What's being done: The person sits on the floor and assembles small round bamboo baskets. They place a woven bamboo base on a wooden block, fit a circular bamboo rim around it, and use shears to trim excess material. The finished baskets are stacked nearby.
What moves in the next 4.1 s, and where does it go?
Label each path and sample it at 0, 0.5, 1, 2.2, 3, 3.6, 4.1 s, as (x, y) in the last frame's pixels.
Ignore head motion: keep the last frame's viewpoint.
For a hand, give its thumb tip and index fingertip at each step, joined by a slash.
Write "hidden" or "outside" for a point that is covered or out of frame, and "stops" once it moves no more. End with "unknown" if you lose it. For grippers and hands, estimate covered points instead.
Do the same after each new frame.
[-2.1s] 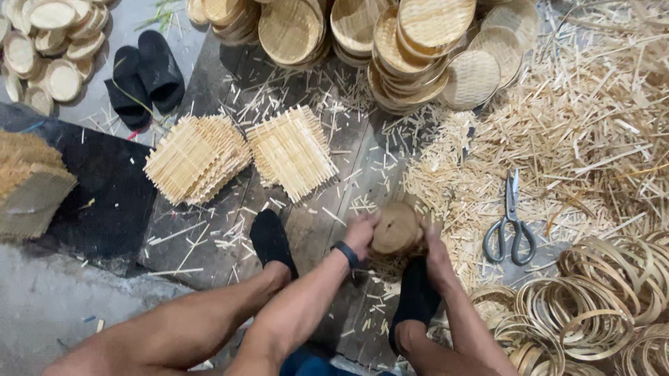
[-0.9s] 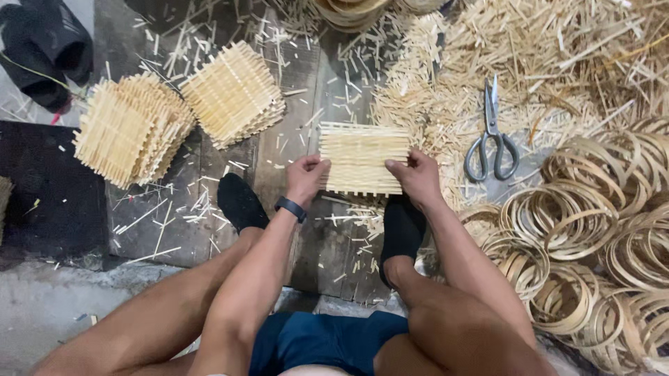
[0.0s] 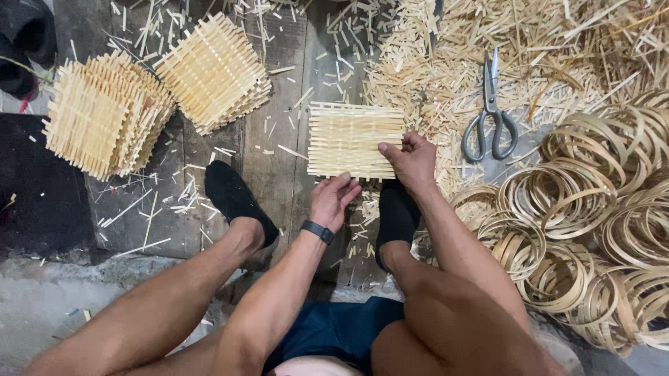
woven bamboo base: (355, 141) (355, 144) (341, 146) (368, 163) stops
circular bamboo rim: hidden hidden hidden (441, 260) (380, 182) (377, 192) (370, 144)
left hand: (344, 176)/(342, 177) (344, 178)/(341, 177) (339, 177)/(339, 176) (418, 195)/(429, 202) (337, 139)/(360, 149) (350, 138)/(339, 153) (331, 131)/(332, 129)
right hand: (382, 146)/(387, 141) (382, 149)/(388, 144) (409, 151)/(422, 143) (439, 238)/(450, 219) (449, 175)/(431, 161) (418, 155)/(436, 187) (405, 143)/(410, 141)

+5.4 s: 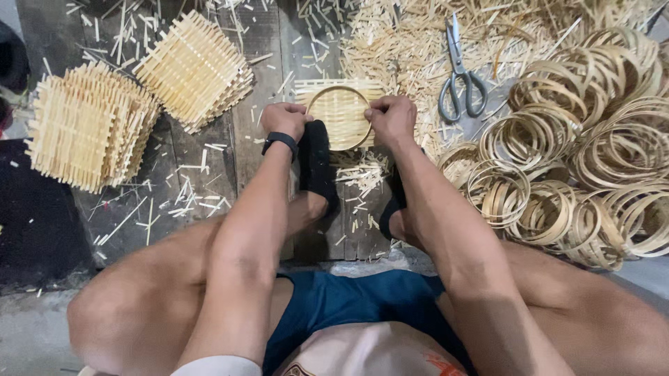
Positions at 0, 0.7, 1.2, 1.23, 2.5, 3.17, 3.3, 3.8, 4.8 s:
round wooden block with handle: hidden hidden hidden hidden hidden (381, 89) (367, 102) (342, 110) (358, 108)
woven bamboo base: (339, 113) (339, 113) (353, 103) (353, 104) (336, 112) hidden hidden hidden hidden
circular bamboo rim: (339, 118) (342, 122) (348, 112) (348, 114) (333, 119) (379, 100) (364, 107) (341, 110) (356, 107)
gray metal shears: (459, 73) (459, 73) (459, 73) (459, 73) (459, 73) (459, 73) (459, 73) (459, 81) (407, 106)
left hand: (309, 116)/(301, 109) (318, 104)/(315, 97) (334, 80)/(336, 82) (334, 80)/(335, 81) (308, 103)/(307, 106) (360, 95)/(361, 80) (350, 120)/(359, 111) (363, 123)/(333, 92) (358, 131)/(360, 92)
right hand: (368, 110)/(373, 104) (367, 114)/(374, 119) (337, 145)/(336, 157) (337, 144)/(337, 157) (320, 83)/(335, 87) (551, 66)/(552, 67) (484, 108)/(490, 104) (446, 114)/(465, 99) (421, 115)/(434, 106)

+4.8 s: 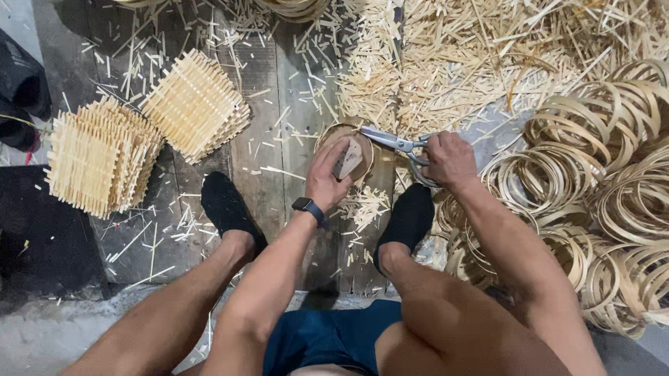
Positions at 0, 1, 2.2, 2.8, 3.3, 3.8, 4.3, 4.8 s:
round wooden block with handle: (347, 155) (349, 156) (353, 161) (347, 159) (346, 161) (359, 174) (358, 178) (353, 168)
circular bamboo rim: (345, 154) (348, 155) (350, 161) (346, 158) (345, 159) (359, 169) (356, 172) (353, 171)
gray metal shears: (406, 147) (406, 146) (398, 151) (398, 149) (415, 142) (450, 125) stops
left hand: (348, 176)/(348, 141) (364, 176)/(354, 149) (354, 176)/(356, 145) (363, 177)/(361, 149) (358, 182)/(362, 153) (354, 146)/(351, 138) (356, 149)/(354, 144) (329, 174)/(337, 171)
right hand: (420, 156)/(435, 148) (415, 163)/(435, 145) (409, 164)/(431, 152) (421, 159)/(429, 151) (427, 155)/(442, 148) (409, 164)/(419, 144) (374, 162)/(378, 159) (381, 172)/(379, 174)

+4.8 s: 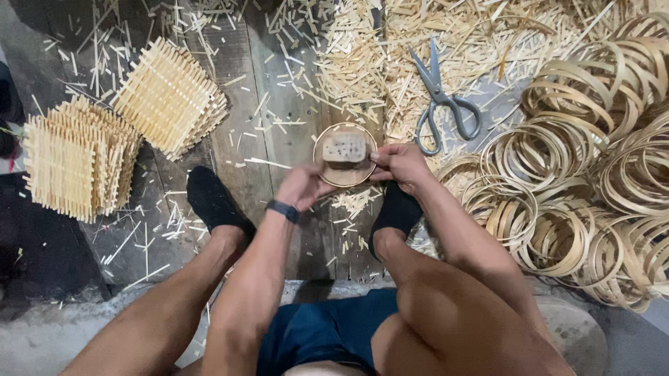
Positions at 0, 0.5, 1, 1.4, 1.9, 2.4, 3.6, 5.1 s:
round wooden block with handle: (345, 153) (344, 151) (344, 159) (352, 147) (354, 145) (391, 143) (394, 162) (340, 156)
woven bamboo base: hidden hidden hidden hidden hidden (317, 147) outside hidden
circular bamboo rim: (345, 156) (344, 152) (341, 160) (345, 149) (346, 147) (317, 147) outside hidden
left hand: (321, 161)/(329, 157) (329, 175)/(332, 169) (325, 169)/(326, 163) (328, 139)/(331, 134) (333, 125)/(333, 118) (286, 121)/(293, 140) outside (167, 139)/(161, 125)
right hand: (374, 155)/(372, 157) (370, 162)/(372, 165) (370, 164)/(372, 162) (344, 160)/(353, 158) (350, 151)/(353, 147) (405, 148)/(392, 144) (398, 163)/(397, 160) (368, 168)/(364, 161)

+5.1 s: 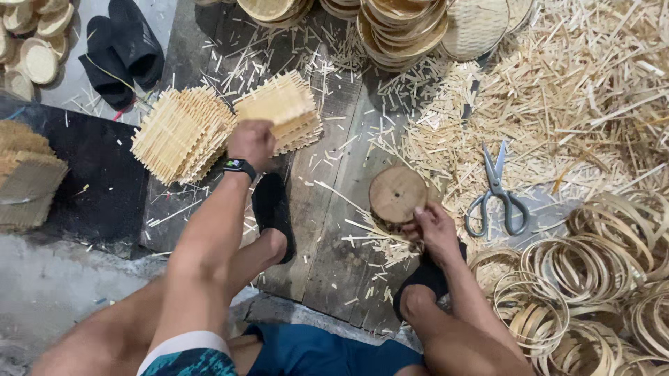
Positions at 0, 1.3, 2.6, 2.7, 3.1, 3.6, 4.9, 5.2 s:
woven bamboo base: (275, 106) (396, 197) (403, 193) (403, 192) (395, 191) (395, 192) (415, 205) (415, 205)
circular bamboo rim: hidden hidden hidden hidden hidden hidden (505, 265) (475, 305)
left hand: (270, 132)/(271, 119) (366, 190)/(361, 181) (380, 223)/(377, 223) (380, 223)/(378, 222) (379, 223)/(377, 223) (377, 223)/(378, 223) (487, 224)/(504, 222) (459, 235)/(475, 249)
right hand: (420, 213)/(416, 207) (425, 202)/(431, 203) (431, 200)/(451, 189) (425, 198)/(443, 180) (403, 194)/(405, 164) (409, 199)/(418, 168) (519, 283)/(533, 270) (471, 270)/(472, 256)

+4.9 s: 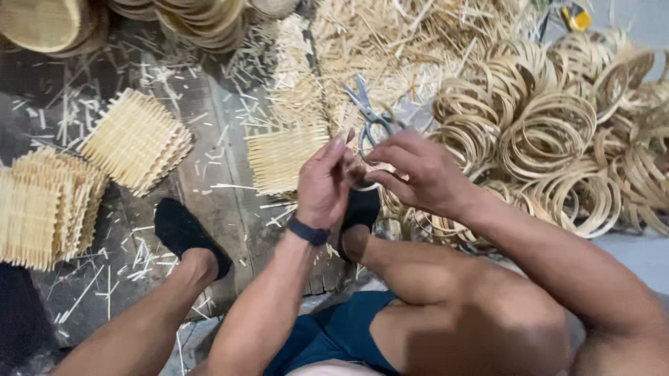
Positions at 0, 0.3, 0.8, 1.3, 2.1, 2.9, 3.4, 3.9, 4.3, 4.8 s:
circular bamboo rim: (362, 167) (350, 212) (316, 228) (276, 159) (282, 173) (282, 171) (276, 179) (279, 165) (294, 157) (293, 158)
left hand: (338, 141)/(354, 133) (312, 162)/(335, 167) (259, 150)/(283, 192) (217, 137)/(234, 146) (252, 140)/(250, 154) (240, 142)/(257, 170) (241, 157)/(238, 181) (234, 132)/(233, 145) (261, 158)/(255, 152) (265, 160)/(258, 157)
right hand: (369, 174)/(370, 157) (326, 185)/(318, 171) (285, 204)/(281, 197) (309, 117)/(295, 132) (294, 130)/(318, 152) (319, 132)/(320, 158) (308, 148)/(314, 176) (311, 117)/(331, 150) (322, 144)/(325, 139) (320, 148)/(323, 143)

